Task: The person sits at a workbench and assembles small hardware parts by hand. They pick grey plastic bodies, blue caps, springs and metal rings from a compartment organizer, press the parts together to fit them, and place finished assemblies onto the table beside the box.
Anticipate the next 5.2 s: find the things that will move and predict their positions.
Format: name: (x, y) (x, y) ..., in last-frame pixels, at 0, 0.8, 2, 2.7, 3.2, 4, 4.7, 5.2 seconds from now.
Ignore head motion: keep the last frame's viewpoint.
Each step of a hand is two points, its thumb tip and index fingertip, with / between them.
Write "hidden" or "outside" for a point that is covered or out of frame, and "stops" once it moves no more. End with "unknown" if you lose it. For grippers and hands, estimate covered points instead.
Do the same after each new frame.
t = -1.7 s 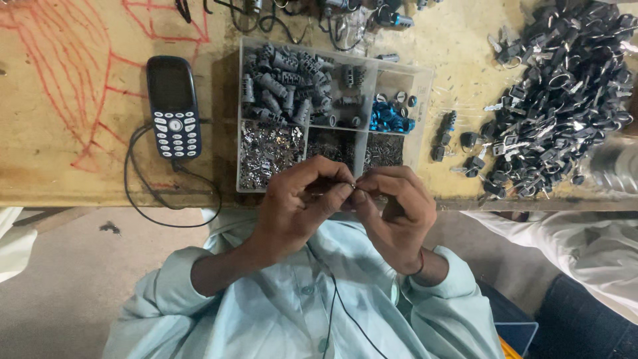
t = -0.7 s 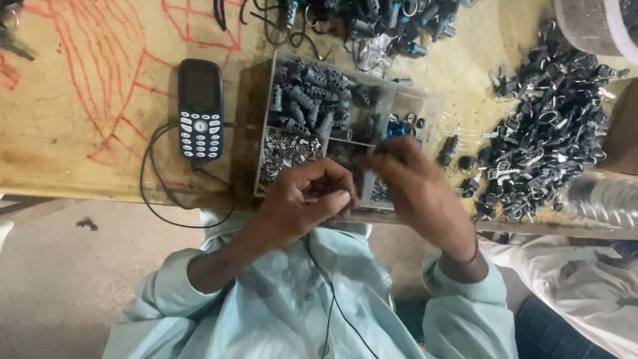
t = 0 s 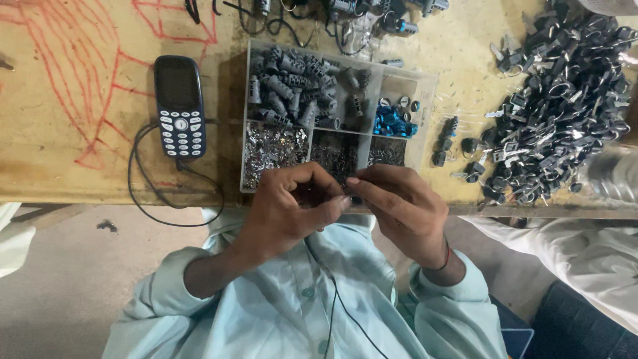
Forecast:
lock cylinder with black keys: (446, 142) (446, 142) (446, 142) (446, 142) (446, 142) (446, 142) (438, 156) (385, 192)
grey lock cylinder: (353, 194) (352, 194) (348, 204) (340, 194) (355, 194) (351, 196) (348, 197) (349, 206)
blue lock cap: hidden hidden hidden (404, 104) (366, 196) (362, 199) (359, 201) (359, 205)
left hand: (342, 204)/(335, 202) (350, 204)/(352, 187) (341, 203)/(332, 202) (332, 202)/(335, 193) (341, 212)/(346, 207) (333, 216)/(339, 202) (343, 205)/(363, 190) (342, 205)/(354, 192)
right hand: (364, 193)/(354, 180) (344, 207)/(359, 188) (359, 195)/(361, 195) (403, 108)/(405, 103) (377, 200)/(371, 190) (349, 208)/(355, 194) (436, 161)/(436, 153) (376, 197)/(413, 196)

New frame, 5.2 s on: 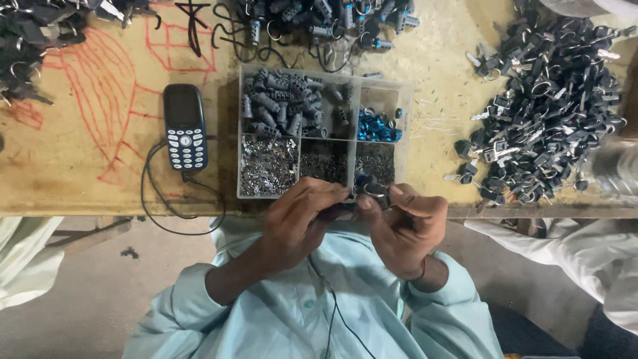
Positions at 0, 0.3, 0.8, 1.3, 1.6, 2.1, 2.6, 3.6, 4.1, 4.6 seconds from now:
lock cylinder with black keys: (371, 191) (365, 190) (352, 203) hidden hidden hidden hidden hidden hidden hidden
left hand: (334, 209)/(341, 193) (337, 211)/(340, 195) (345, 226)/(337, 216) (280, 180)/(270, 179) (274, 185)/(271, 172) (282, 187)/(278, 179) (278, 177)/(277, 168) (327, 198)/(331, 180) (329, 196)/(330, 191) (321, 200)/(326, 196)
right hand: (369, 201)/(403, 197) (358, 210)/(386, 207) (338, 231)/(358, 181) (329, 193)/(331, 180) (336, 187)/(336, 176) (339, 178)/(339, 167) (350, 172)/(349, 173) (344, 185)/(341, 179) (342, 195)/(349, 187) (376, 182)/(380, 174)

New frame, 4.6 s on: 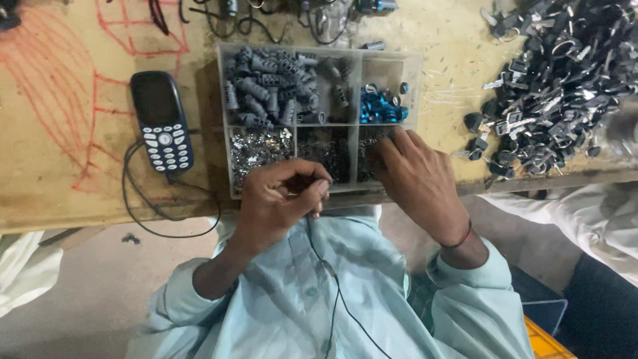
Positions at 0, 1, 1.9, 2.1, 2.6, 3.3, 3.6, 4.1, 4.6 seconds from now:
grey lock cylinder: (341, 97) (341, 97) (341, 97) (341, 97) (345, 127) (350, 164) (352, 181) (341, 187) (337, 188)
left hand: (322, 188)/(326, 184) (344, 194)/(346, 187) (333, 210)/(335, 201) (329, 213)/(330, 204) (322, 189)/(327, 186) (333, 194)/(337, 188) (333, 192)/(332, 190) (334, 194)/(325, 193) (332, 190)/(325, 189)
right hand: (379, 163)/(384, 154) (358, 200)/(365, 190) (344, 217)/(345, 206) (341, 213)/(345, 204) (349, 91)/(353, 76) (354, 182)/(359, 156) (368, 180)/(346, 157) (358, 183)/(346, 178) (353, 190)/(344, 182)

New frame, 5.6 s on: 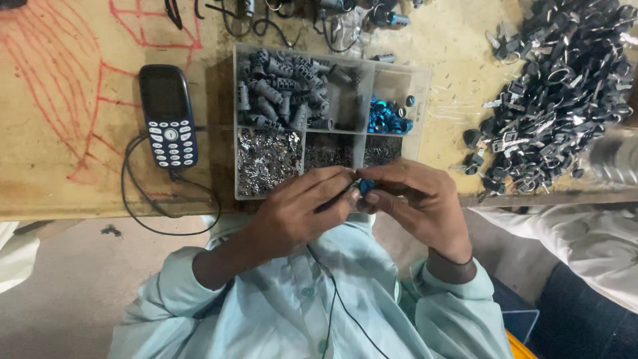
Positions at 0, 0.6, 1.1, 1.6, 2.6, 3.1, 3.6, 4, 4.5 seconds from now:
grey lock cylinder: (354, 188) (349, 191) (345, 212) (339, 196) (345, 197) (391, 161) (440, 124) stops
blue lock cap: (366, 185) (355, 186) (349, 214) (345, 196) (351, 198) (396, 167) (444, 133) stops
pair of black keys on a ring: (472, 138) (472, 138) (472, 138) (460, 136) (391, 200) (398, 184) (448, 150) stops
left hand: (339, 210)/(348, 196) (337, 209)/(339, 203) (347, 219)/(357, 203) (338, 202)/(355, 184) (340, 205)/(360, 186) (330, 206)/(334, 176) (279, 173)/(269, 171) (282, 179)/(279, 165) (337, 192)/(340, 179)
right hand: (376, 199)/(366, 176) (371, 191)/(370, 184) (374, 210)/(376, 196) (451, 142)/(472, 127) (397, 202)/(398, 189) (398, 186)/(399, 145) (341, 179)/(338, 169) (346, 173)/(347, 163) (359, 191)/(356, 191)

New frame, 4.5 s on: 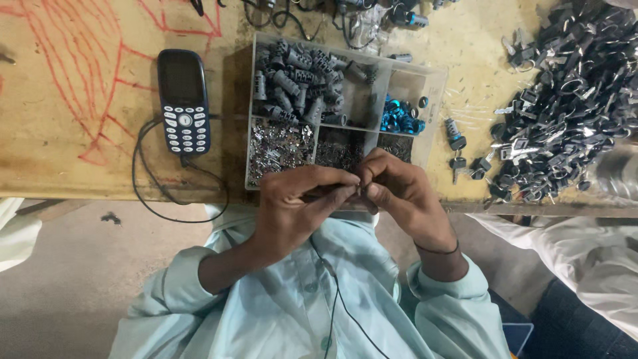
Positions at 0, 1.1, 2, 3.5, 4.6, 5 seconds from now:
grey lock cylinder: (358, 72) (358, 72) (358, 72) (350, 159) (346, 193) (355, 184)
blue lock cap: hidden hidden hidden hidden (396, 109) (417, 145)
left hand: (346, 189)/(351, 176) (337, 192)/(339, 186) (349, 196)/(350, 189) (341, 179)/(342, 177) (343, 198)/(345, 187) (350, 195)/(351, 189)
right hand: (368, 189)/(364, 189) (390, 175)/(398, 163) (399, 176)/(403, 166) (361, 167)/(354, 143) (398, 115)/(400, 107) (414, 142)/(409, 134)

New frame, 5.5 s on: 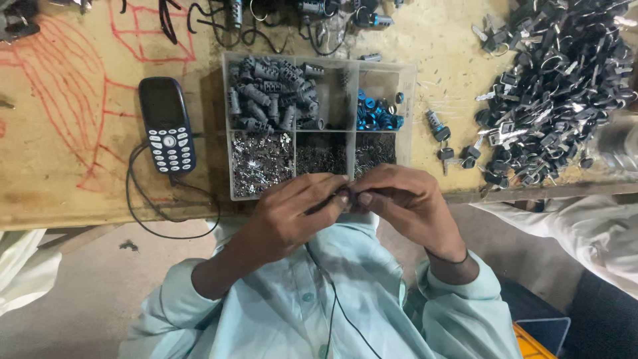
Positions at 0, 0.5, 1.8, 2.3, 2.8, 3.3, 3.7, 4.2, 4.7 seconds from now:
grey lock cylinder: (433, 119) (433, 119) (345, 178) (326, 179) hidden hidden hidden hidden hidden
blue lock cap: (438, 128) (438, 128) hidden (330, 184) hidden hidden hidden hidden hidden
pair of black keys on a ring: (444, 144) (444, 144) (351, 196) (344, 204) hidden hidden hidden hidden hidden
grey lock cylinder: (341, 194) (331, 206) (332, 208) (325, 213) hidden hidden hidden hidden hidden
left hand: (332, 213)/(340, 199) (327, 212)/(340, 190) (336, 214)/(333, 196) (337, 221)/(311, 202) (272, 177)/(265, 172) (273, 178)/(264, 174) (320, 189)/(324, 180) (329, 200)/(335, 189) (321, 211)/(323, 199)
right hand: (364, 200)/(357, 186) (340, 209)/(344, 191) (337, 224)/(358, 195) (327, 226)/(346, 190) (337, 180)/(338, 167) (327, 174)/(331, 163) (346, 187)/(346, 178) (347, 194)/(346, 184) (338, 208)/(337, 177)

